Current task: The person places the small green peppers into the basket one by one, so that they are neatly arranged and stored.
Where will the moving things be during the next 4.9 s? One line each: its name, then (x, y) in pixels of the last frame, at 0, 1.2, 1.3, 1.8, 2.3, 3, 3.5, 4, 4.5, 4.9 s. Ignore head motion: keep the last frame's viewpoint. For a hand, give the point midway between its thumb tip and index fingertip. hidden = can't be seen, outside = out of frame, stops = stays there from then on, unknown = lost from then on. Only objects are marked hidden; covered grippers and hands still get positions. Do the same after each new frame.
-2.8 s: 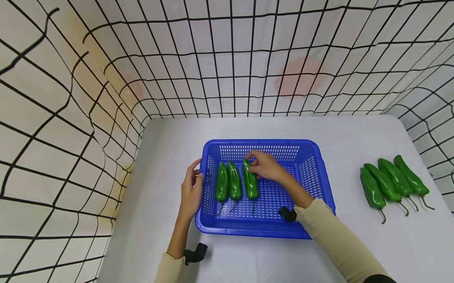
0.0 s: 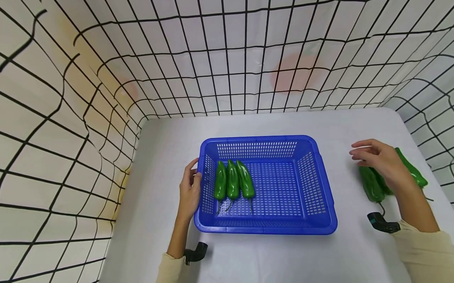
small green pepper: (371, 183) (367, 182) (367, 182) (366, 184) (363, 173) (346, 151) (317, 151) (291, 161) (280, 165) (271, 169)
right hand: (353, 149) (362, 169) (362, 169) (364, 167) (363, 155) (351, 133) (320, 133) (291, 144) (279, 150) (268, 155)

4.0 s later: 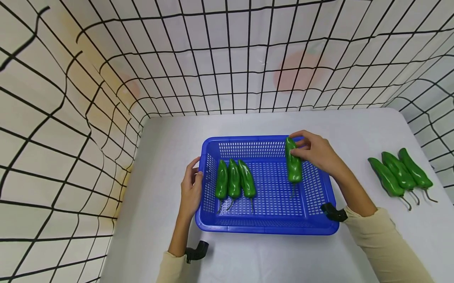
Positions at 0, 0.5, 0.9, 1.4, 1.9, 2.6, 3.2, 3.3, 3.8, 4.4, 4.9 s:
small green pepper: (293, 161) (283, 165) (273, 169) (263, 174) (258, 178) stops
right hand: (293, 144) (281, 150) (270, 155) (260, 160) (256, 163) (259, 162) (292, 141) (301, 137) (357, 136) (377, 151) (375, 161)

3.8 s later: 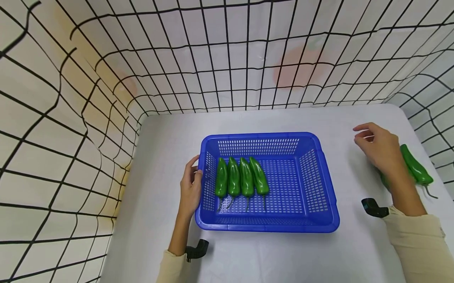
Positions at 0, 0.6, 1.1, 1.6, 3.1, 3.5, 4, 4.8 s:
small green pepper: (384, 178) (384, 178) (383, 173) (381, 173) (365, 156) (353, 148) (331, 146) (297, 161)
right hand: (358, 133) (378, 148) (376, 158) (377, 160) (366, 138) (355, 128) (333, 127) (294, 144)

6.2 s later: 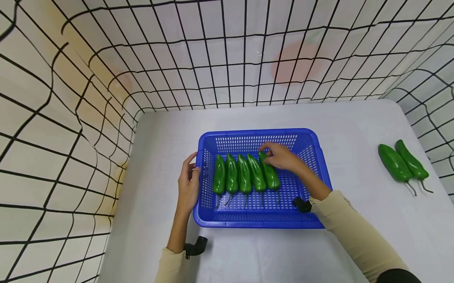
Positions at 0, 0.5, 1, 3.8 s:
small green pepper: (395, 164) (395, 164) (395, 164) (384, 163)
right hand: (265, 156) (265, 158) (267, 157) (388, 150)

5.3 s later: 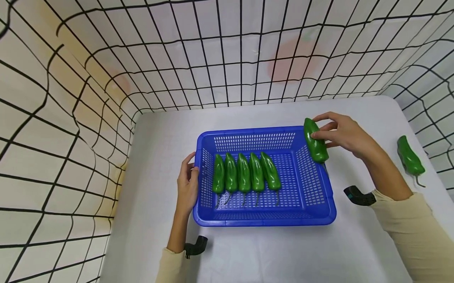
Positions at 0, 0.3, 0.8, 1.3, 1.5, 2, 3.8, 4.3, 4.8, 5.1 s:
small green pepper: (315, 141) (303, 144) (291, 156) (285, 164) (284, 169) (280, 174) (284, 173) stops
small green pepper: (410, 156) (410, 156) (410, 156) (410, 156) (410, 156) (410, 156) (410, 156) (410, 156) (403, 155) (399, 155)
right hand: (315, 127) (302, 131) (288, 145) (282, 154) (281, 158) (278, 161) unknown

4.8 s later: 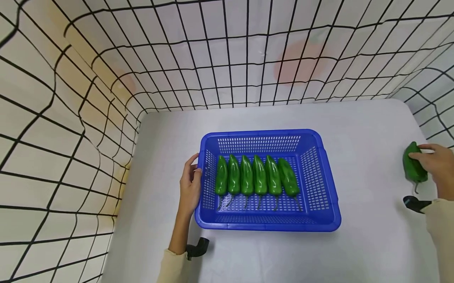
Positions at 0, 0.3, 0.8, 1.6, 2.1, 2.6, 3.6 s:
small green pepper: (414, 164) (410, 163) (402, 155) (365, 141) (337, 142) (315, 147) (299, 169)

